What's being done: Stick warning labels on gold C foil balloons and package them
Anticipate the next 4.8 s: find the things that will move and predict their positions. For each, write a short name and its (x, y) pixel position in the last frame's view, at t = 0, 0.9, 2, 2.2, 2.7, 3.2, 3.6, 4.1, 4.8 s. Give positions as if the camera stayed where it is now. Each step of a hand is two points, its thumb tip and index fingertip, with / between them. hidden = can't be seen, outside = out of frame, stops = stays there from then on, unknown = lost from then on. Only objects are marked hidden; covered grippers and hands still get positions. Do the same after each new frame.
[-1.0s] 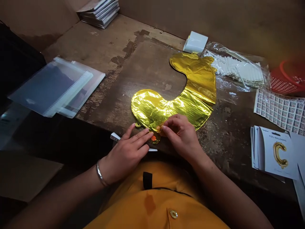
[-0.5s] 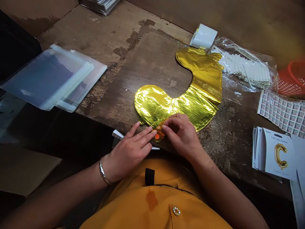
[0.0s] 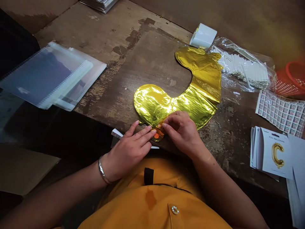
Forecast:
white warning label strip: (136, 141) (136, 142) (151, 150) (151, 150) (154, 150) (158, 146) (158, 146) (158, 145) (167, 149)
gold C foil balloon: (196, 101) (197, 98) (201, 99) (201, 99) (200, 99) (201, 99) (202, 97) (204, 86) (207, 74)
left hand: (148, 146)/(150, 147) (148, 145)/(150, 148) (145, 149)/(148, 151) (145, 149)/(148, 152) (148, 147)/(150, 149) (157, 143)/(156, 144) (156, 143)/(158, 144) (155, 140)/(157, 143) (162, 145)/(162, 148)
right hand: (164, 124)/(164, 127) (173, 116)/(173, 115) (155, 145)/(155, 135) (156, 140)/(155, 135) (166, 124)/(166, 128) (171, 122)/(166, 123) (178, 125)/(174, 123) unknown

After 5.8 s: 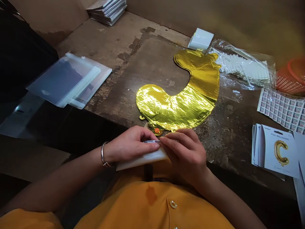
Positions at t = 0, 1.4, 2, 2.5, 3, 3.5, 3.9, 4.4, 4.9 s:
white warning label strip: (145, 157) (145, 158) (159, 143) (156, 147) (157, 146) (158, 146) (158, 145) (151, 144) (153, 141)
left hand: (161, 147)/(159, 149) (161, 149)/(160, 148) (154, 146)/(154, 146) (150, 142)/(151, 144) (150, 141)/(152, 144) (150, 141)/(153, 144) (150, 140)/(154, 143) (143, 141)/(146, 143) (143, 138)/(145, 141)
right hand: (164, 145)/(159, 141) (165, 147)/(161, 143) (178, 130)/(177, 129) (165, 119)/(165, 121) (162, 120)/(162, 122) (160, 120)/(161, 122) (167, 122)/(164, 118) (159, 133)/(158, 125) (166, 121)/(165, 122)

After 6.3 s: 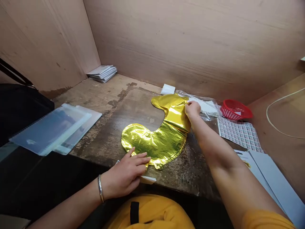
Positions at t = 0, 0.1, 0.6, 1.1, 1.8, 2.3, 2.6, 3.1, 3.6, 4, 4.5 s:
white warning label strip: (147, 179) (146, 179) (148, 180) (142, 188) (133, 192) (131, 199) (130, 198) (131, 198) (132, 193) (136, 194) (134, 192)
left hand: (138, 176)/(144, 177) (139, 176)/(145, 177) (140, 177)/(141, 181) (141, 187)/(139, 186) (143, 188)/(144, 189) (143, 187)/(143, 188) (143, 188)/(143, 189) (143, 186)/(142, 189) (143, 187)/(142, 189) (141, 186)/(141, 192) (143, 187)/(142, 192)
right hand: (184, 98)/(183, 101) (184, 101)/(183, 104) (163, 151)/(161, 146) (153, 182)/(153, 187) (147, 182)/(143, 182) (149, 191)/(142, 188) (146, 182)/(143, 176) (148, 186)/(144, 183) (145, 184)/(144, 180) (147, 184)/(148, 184) (148, 188)/(143, 188)

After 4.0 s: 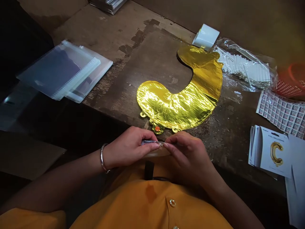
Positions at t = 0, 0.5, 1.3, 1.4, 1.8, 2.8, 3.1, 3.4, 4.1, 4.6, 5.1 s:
white warning label strip: (153, 150) (151, 148) (149, 152) (149, 152) (147, 154) (149, 154) (149, 154) (149, 154) (149, 152) (160, 144) (158, 143)
left hand: (159, 145)/(158, 149) (161, 146)/(159, 150) (163, 147)/(160, 149) (163, 147)/(159, 149) (163, 148)/(157, 148) (163, 144)/(159, 147) (163, 144)/(159, 147) (163, 144)/(159, 148) (162, 144)/(159, 147) (151, 141)/(150, 145) (151, 141)/(152, 144)
right hand: (166, 144)/(166, 145) (167, 147)/(162, 147) (167, 145)/(164, 143) (168, 146)/(163, 145) (168, 150)/(161, 146) (166, 147)/(162, 140) (168, 149)/(163, 144) (167, 144)/(164, 137) (165, 142)/(163, 144) (176, 119)/(175, 120) (166, 117)/(165, 118)

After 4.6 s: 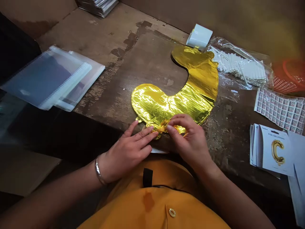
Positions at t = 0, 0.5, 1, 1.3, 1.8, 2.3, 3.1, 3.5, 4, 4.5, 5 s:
white warning label strip: (158, 151) (156, 149) (155, 149) (156, 149) (157, 149) (157, 148) (163, 149) (164, 148) (164, 148) (165, 147) (165, 153)
gold C foil balloon: (192, 100) (190, 99) (189, 98) (189, 98) (190, 99) (194, 99) (192, 100) (177, 93) (202, 70) (202, 73) (202, 73)
left hand: (148, 148)/(148, 152) (149, 147)/(150, 150) (148, 147)/(151, 150) (148, 147)/(151, 150) (149, 145)/(150, 149) (141, 144)/(145, 145) (154, 140)/(153, 141) (152, 140)/(152, 143) (152, 138)/(153, 142) (163, 147)/(162, 147) (161, 145)/(159, 148)
right hand: (173, 123)/(172, 125) (163, 121)/(162, 123) (161, 123)/(160, 124) (160, 122)/(160, 125) (163, 133)/(155, 127) (160, 125)/(157, 126) (169, 112)/(169, 108) (190, 92)/(189, 95) (201, 84)/(201, 81) (178, 149)/(175, 148) (182, 144)/(180, 136)

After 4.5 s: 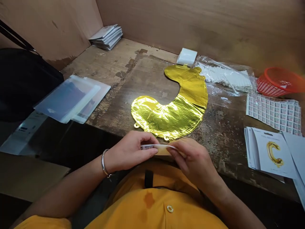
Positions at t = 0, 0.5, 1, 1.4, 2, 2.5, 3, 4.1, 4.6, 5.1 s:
white warning label strip: (159, 149) (160, 155) (155, 158) (153, 158) (155, 157) (159, 153) (152, 153) (152, 153) (154, 155) (155, 151)
gold C foil balloon: (183, 112) (183, 112) (183, 112) (183, 112) (183, 112) (183, 112) (176, 108) (176, 109) (178, 109) (180, 110)
left hand: (157, 149)/(158, 149) (156, 147)/(155, 151) (156, 148)/(159, 153) (156, 147)/(157, 154) (156, 148)/(158, 154) (149, 149)/(151, 150) (149, 149)/(151, 151) (148, 149)/(152, 152) (143, 152)/(147, 152) (144, 146)/(147, 145)
right hand: (170, 151)/(168, 150) (175, 147)/(173, 140) (163, 151)/(159, 146) (164, 154)/(158, 148) (165, 152)/(162, 149) (171, 131)/(171, 132) (158, 128)/(158, 131) (154, 128)/(158, 125) (159, 138)/(153, 133) (161, 122)/(168, 131)

